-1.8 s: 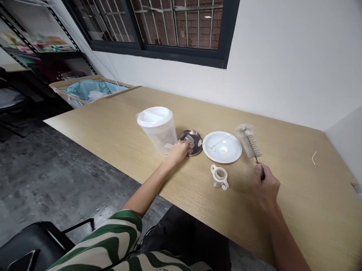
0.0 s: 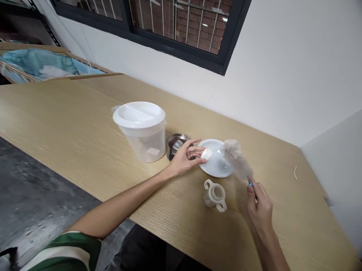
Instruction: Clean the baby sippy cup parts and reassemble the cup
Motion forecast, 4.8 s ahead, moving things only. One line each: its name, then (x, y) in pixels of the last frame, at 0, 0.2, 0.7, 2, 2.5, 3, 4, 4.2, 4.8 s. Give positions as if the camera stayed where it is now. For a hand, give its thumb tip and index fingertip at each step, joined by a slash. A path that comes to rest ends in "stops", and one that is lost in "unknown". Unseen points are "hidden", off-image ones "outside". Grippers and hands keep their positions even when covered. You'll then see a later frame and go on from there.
bottle brush with white bristles: (243, 171) (243, 168) (231, 166) (231, 168) (235, 169) (232, 171) (232, 172) (234, 171) (237, 170)
left hand: (206, 162)/(201, 142) (207, 165)/(201, 144) (206, 164)/(201, 143) (205, 163)/(204, 148) (205, 164)/(204, 148) (205, 163)/(205, 145) (206, 163)/(208, 149) stops

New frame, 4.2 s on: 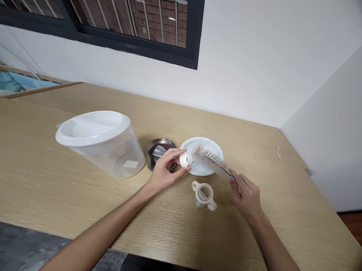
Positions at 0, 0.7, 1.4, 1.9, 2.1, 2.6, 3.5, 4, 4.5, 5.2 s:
left hand: (190, 168)/(189, 152) (190, 168)/(188, 152) (189, 167)/(187, 151) (188, 166)/(186, 150) (188, 166)/(186, 150) (188, 166)/(186, 149) (188, 166)/(186, 150) (188, 166)/(185, 149) (186, 165)/(182, 148) (188, 168)/(185, 150)

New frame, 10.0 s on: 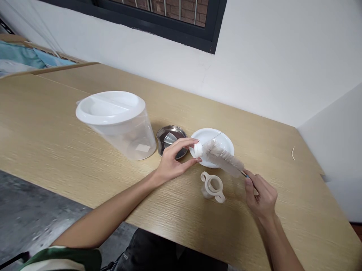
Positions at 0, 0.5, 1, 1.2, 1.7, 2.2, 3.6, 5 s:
white screw ring cap: (198, 150) (199, 152) (199, 154) (197, 153) (198, 153) (201, 156) (194, 149) (195, 153)
left hand: (201, 161)/(199, 143) (201, 161)/(201, 145) (201, 165)/(201, 146) (201, 163)/(200, 144) (202, 163)/(200, 145) (202, 167)/(204, 150) (198, 159)/(196, 143) (197, 163)/(195, 145)

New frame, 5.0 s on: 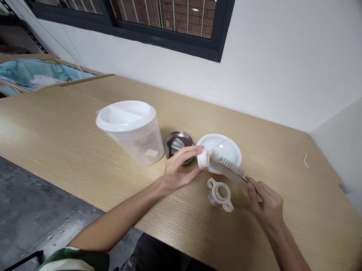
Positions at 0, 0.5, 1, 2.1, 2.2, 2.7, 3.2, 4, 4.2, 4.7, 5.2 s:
left hand: (204, 169)/(203, 151) (204, 164)/(203, 149) (206, 168)/(204, 151) (205, 167)/(204, 151) (205, 168)/(204, 151) (207, 169)/(207, 153) (206, 171)/(207, 155) (206, 170)/(207, 154) (207, 171)/(208, 155) (207, 174)/(208, 157) (207, 176)/(207, 156)
right hand: (251, 187)/(247, 178) (257, 190)/(253, 182) (254, 187)/(250, 179) (256, 190)/(252, 181) stops

